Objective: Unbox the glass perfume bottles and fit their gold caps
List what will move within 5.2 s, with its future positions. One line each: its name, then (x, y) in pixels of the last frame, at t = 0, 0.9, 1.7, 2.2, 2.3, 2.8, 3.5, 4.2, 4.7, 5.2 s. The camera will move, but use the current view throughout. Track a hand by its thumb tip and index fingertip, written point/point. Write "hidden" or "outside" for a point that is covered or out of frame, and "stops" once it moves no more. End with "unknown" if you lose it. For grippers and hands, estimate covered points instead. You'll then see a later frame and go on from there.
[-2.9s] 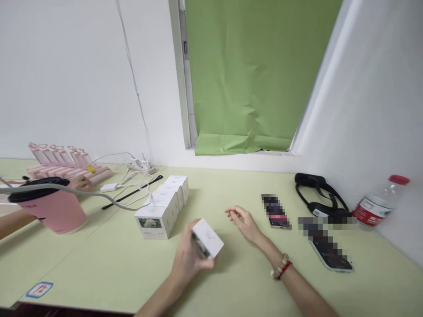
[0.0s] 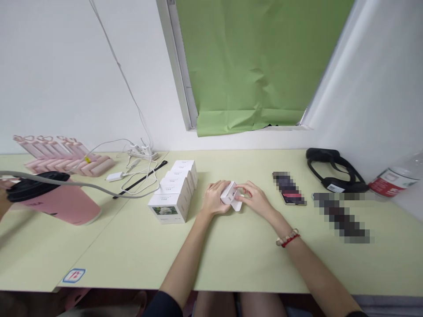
white perfume box with green picture: (226, 193) (229, 197) (237, 192) (236, 189) (237, 186) (230, 162) stops
round glass perfume bottle: hidden hidden hidden (254, 188) (259, 187) (249, 190) (243, 192) (238, 189) (246, 191) (240, 184)
left hand: (230, 199)/(232, 184) (234, 203)/(233, 182) (237, 199)/(242, 180) (231, 198)/(235, 179) (228, 195)/(232, 180) (233, 194)/(229, 174) (251, 202)/(246, 186) (245, 195)/(237, 181) (247, 194)/(246, 184) (235, 191)/(233, 183)
right hand: (236, 197)/(234, 188) (244, 189)/(240, 191) (243, 193)/(242, 182) (263, 179)/(257, 178) (268, 178)/(261, 178) (254, 180)/(251, 182) (246, 182)/(241, 179) (251, 187)/(253, 183) (248, 180)/(245, 178) (258, 185)/(257, 188)

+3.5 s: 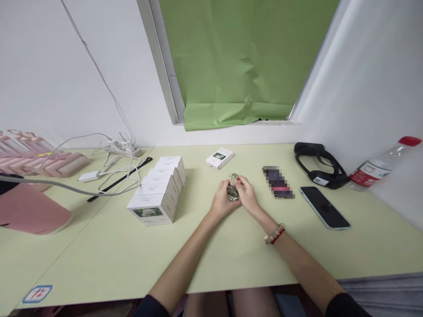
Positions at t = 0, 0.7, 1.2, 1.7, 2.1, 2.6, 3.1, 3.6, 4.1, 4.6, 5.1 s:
white perfume box with green picture: (149, 211) (149, 211) (149, 211) (149, 211) (149, 211) (149, 211) (149, 211) (148, 208) (211, 200) (222, 188) (217, 187)
round glass perfume bottle: (233, 189) (228, 186) (236, 188) (230, 181) (233, 181) (232, 181) (234, 177) (234, 177) (236, 177) (241, 174) (241, 174)
left hand: (241, 199)/(235, 183) (235, 192)/(226, 178) (237, 191)/(236, 180) (225, 188)/(223, 180) (227, 191)/(229, 186) (230, 197)/(233, 186) (213, 188)/(216, 180) (168, 198)/(116, 202) (218, 202)/(205, 188) (228, 195)/(220, 179) (223, 193)/(222, 177)
right hand: (236, 179)/(230, 176) (241, 183)/(243, 180) (238, 177)/(235, 175) (248, 181)/(247, 184) (248, 183)/(246, 184) (248, 183)/(244, 181) (250, 183)/(245, 178) (240, 180)/(241, 171) (239, 180)/(241, 170) (234, 184)/(231, 175) (225, 192)/(220, 184)

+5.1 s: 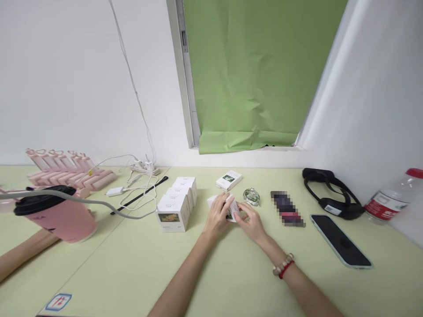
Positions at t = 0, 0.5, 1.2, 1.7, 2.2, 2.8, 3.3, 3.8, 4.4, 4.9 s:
white perfume box with green picture: (228, 208) (231, 209) (232, 209) (229, 207) (226, 205) (224, 207) (226, 207) (227, 208) (217, 204) (216, 195)
left hand: (234, 214)/(234, 198) (239, 218)/(233, 196) (241, 217)/(237, 200) (239, 214)/(234, 198) (238, 212)/(227, 194) (234, 211)/(232, 203) (236, 213)/(234, 204) (236, 214)/(238, 200) (221, 212)/(232, 194) (236, 219)/(238, 199)
right hand: (236, 214)/(232, 205) (235, 211)/(239, 203) (235, 212)/(243, 217) (241, 209)/(240, 220) (239, 213)/(234, 206) (237, 213)/(238, 207) (242, 210)/(238, 206) (241, 209)/(238, 203) (250, 202)/(247, 199) (240, 206)/(242, 202)

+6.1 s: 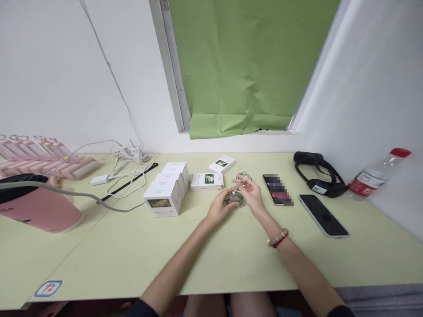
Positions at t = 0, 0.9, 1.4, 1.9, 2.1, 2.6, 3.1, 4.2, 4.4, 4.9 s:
white perfume box with green picture: (207, 180) (207, 180) (207, 180) (207, 180) (207, 180) (207, 180) (207, 180) (208, 180) (209, 181) (216, 188)
round glass perfume bottle: (233, 198) (227, 192) (234, 189) (235, 185) (234, 186) (241, 185) stops
small round metallic cap: hidden (236, 218) (236, 218) (236, 215) (236, 214) (242, 209) (232, 192) hidden hidden hidden
left hand: (238, 203)/(236, 190) (228, 195)/(224, 186) (226, 197)/(230, 184) (240, 219)/(234, 210) (241, 221)/(236, 215) (242, 210)/(246, 210) (234, 192)/(233, 191) (219, 192)/(214, 180) (216, 193)/(212, 182) (225, 200)/(214, 183)
right hand: (237, 182)/(237, 175) (243, 194)/(244, 189) (243, 192)/(241, 182) (242, 190)/(244, 180) (238, 191)/(240, 181) (242, 186)/(247, 183) (260, 174)/(259, 179) (258, 183)/(256, 184) (255, 188)/(254, 189) (256, 185)/(258, 179)

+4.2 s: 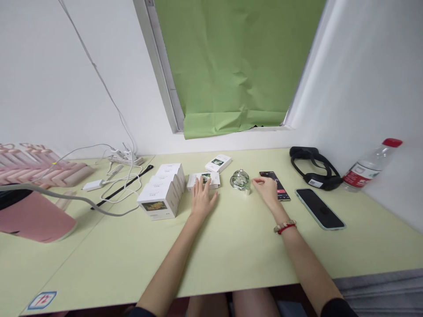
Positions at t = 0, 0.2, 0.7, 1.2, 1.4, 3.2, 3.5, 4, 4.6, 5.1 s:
white perfume box with green picture: (204, 180) (205, 181) (213, 187) (215, 188) (217, 188) (214, 201) (214, 200) (213, 196) stops
smartphone with lit screen: (275, 186) (275, 186) (275, 186) (275, 186) (275, 186) (275, 186) (275, 186) (275, 186) (275, 178) (280, 173)
left hand: (215, 192)/(210, 179) (213, 192)/(208, 182) (222, 200)/(211, 183) (222, 199)/(212, 181) (225, 201)/(213, 180) (225, 197)/(226, 198) (232, 201)/(232, 201) (237, 205)/(233, 197) (232, 203)/(230, 196) (231, 202)/(231, 195)
right hand: (254, 180)/(253, 181) (252, 185)/(251, 187) (253, 182)/(255, 177) (233, 188)/(226, 181) (232, 188)/(225, 183) (255, 168)/(264, 162) (252, 172)/(249, 166) (254, 165)/(259, 157) (269, 180)/(285, 167) (271, 170)/(286, 158)

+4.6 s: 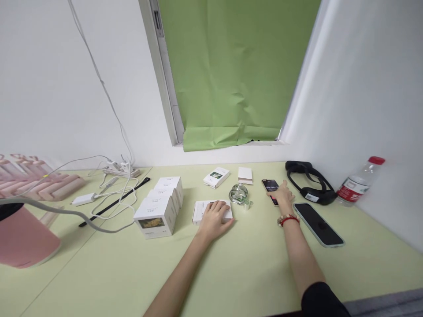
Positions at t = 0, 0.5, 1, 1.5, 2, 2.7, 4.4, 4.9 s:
white perfume box with green picture: (216, 177) (216, 177) (216, 177) (217, 178) (216, 189) (216, 208) (229, 223) (232, 225)
white perfume box with green picture: (212, 211) (213, 209) (200, 208) (199, 209) (196, 202) stops
white cardboard insert: hidden hidden hidden hidden hidden hidden (247, 156) (246, 171)
left hand: (233, 219)/(231, 211) (232, 218)/(232, 210) (231, 224)/(232, 218) (228, 219)/(232, 214) (215, 210)/(220, 211) (222, 212)/(215, 198) (232, 235)/(234, 209) (234, 236)/(239, 210)
right hand: (269, 194)/(283, 181) (270, 184)/(284, 172) (207, 193)/(203, 195) (208, 191)/(212, 188) (230, 199)/(223, 190) (232, 213)/(225, 205) (253, 171)/(250, 171) (244, 179)/(242, 180)

